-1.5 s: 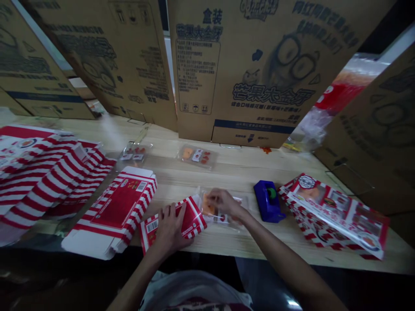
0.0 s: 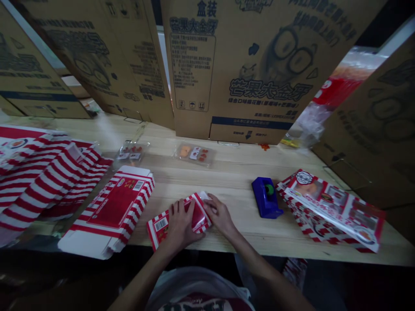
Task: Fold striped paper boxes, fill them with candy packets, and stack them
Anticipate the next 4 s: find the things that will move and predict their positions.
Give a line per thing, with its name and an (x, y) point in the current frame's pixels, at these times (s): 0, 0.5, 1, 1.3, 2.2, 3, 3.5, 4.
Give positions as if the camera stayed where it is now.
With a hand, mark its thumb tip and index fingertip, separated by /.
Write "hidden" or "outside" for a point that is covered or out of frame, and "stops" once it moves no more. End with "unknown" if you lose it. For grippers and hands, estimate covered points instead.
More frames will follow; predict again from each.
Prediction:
red striped paper box: (180, 221) (192, 241) (195, 251) (195, 250) (191, 252) (208, 254) (219, 253) (217, 255)
left hand: (200, 232)/(193, 201) (185, 211)/(186, 197) (189, 226)/(190, 219) (189, 217)/(188, 222) (184, 214)/(185, 218) (193, 218)/(194, 219) (200, 220)/(196, 217) (205, 217)/(202, 214)
right hand: (205, 206)/(206, 198) (209, 215)/(213, 206) (214, 224)/(214, 219) (215, 219)/(217, 223) (207, 214)/(209, 216) (257, 213)/(256, 210) (282, 209)/(279, 211) (275, 221)/(275, 225)

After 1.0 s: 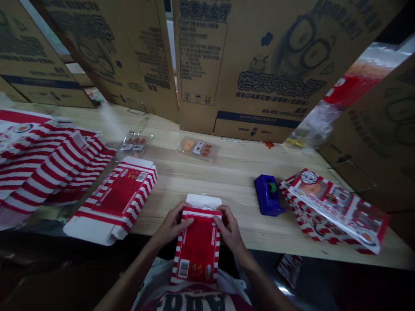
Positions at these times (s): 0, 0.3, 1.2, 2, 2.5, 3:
red striped paper box: (198, 242) (198, 241) (194, 243) (211, 245) (222, 245) (220, 246)
left hand: (191, 218)/(192, 211) (191, 210)/(189, 215) (186, 206)/(187, 210) (195, 210)/(196, 211) (202, 213)/(198, 209) (207, 210)/(204, 208)
right hand: (215, 218)/(216, 213) (217, 212)/(218, 217) (209, 207)/(211, 210) (259, 209)/(258, 206) (284, 207)/(281, 208) (277, 218)/(276, 222)

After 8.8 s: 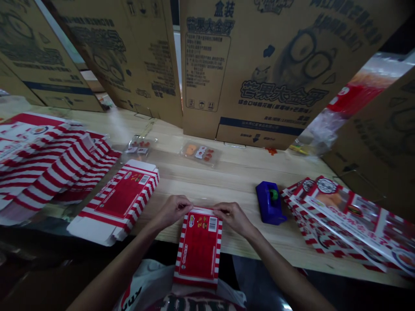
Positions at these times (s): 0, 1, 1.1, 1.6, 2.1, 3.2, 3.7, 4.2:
red striped paper box: (199, 246) (200, 246) (196, 246) (194, 233) (179, 239) (186, 233) (198, 228) (197, 227)
left hand: (191, 207)/(192, 213) (195, 211)/(195, 213) (195, 211)/(195, 209) (199, 197)/(194, 191) (205, 202)/(202, 200) (198, 200)/(198, 196) (174, 222)/(168, 203) (186, 251)/(210, 216)

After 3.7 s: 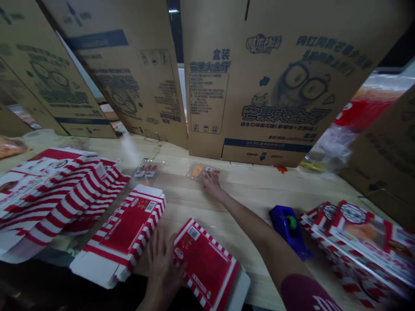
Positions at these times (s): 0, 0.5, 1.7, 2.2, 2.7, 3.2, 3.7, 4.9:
red striped paper box: (207, 266) (206, 265) (197, 239) (197, 240) (200, 232) (206, 283) (202, 293) (200, 295)
clear candy packet: (204, 173) (213, 179) (245, 236) (241, 237) hidden hidden hidden hidden
left hand: (181, 257)/(174, 234) (194, 297)/(220, 251) (206, 263)/(205, 221) (205, 266)/(204, 223) (209, 255)/(197, 215) (200, 256)/(198, 230) (194, 245)/(191, 254) (193, 245)/(192, 248)
right hand: (204, 186)/(200, 178) (206, 178)/(207, 175) (226, 230)/(220, 227) (251, 230)/(254, 221) (230, 240)/(240, 236) (229, 254)/(228, 238) (225, 250)/(226, 247) (217, 247)/(218, 251)

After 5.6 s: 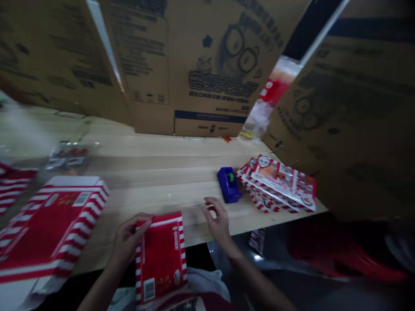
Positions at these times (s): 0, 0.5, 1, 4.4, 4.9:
red striped paper box: (161, 258) (170, 251) (174, 252) (285, 168) (285, 168)
red striped paper box: (45, 232) (45, 232) (45, 232) (45, 184) hidden
left hand: (152, 221)/(153, 223) (163, 218)/(163, 219) (166, 219)/(165, 222) (59, 210)/outside unknown
right hand: (208, 207)/(207, 201) (240, 189)/(238, 192) (242, 204)/(241, 208) (210, 194)/(208, 190) (172, 212)/(169, 211)

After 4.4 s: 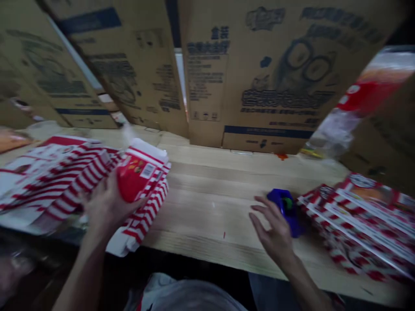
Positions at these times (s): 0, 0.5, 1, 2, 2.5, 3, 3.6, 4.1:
red striped paper box: (136, 175) hidden hidden (208, 228) (209, 245) (209, 249) stops
right hand: (257, 215)/(255, 210) (213, 222)/(210, 220) (206, 229)/(204, 229) (222, 218)/(218, 213) (225, 218)/(229, 205) (226, 211)/(226, 204) (226, 217)/(226, 221) (218, 207)/(224, 217)

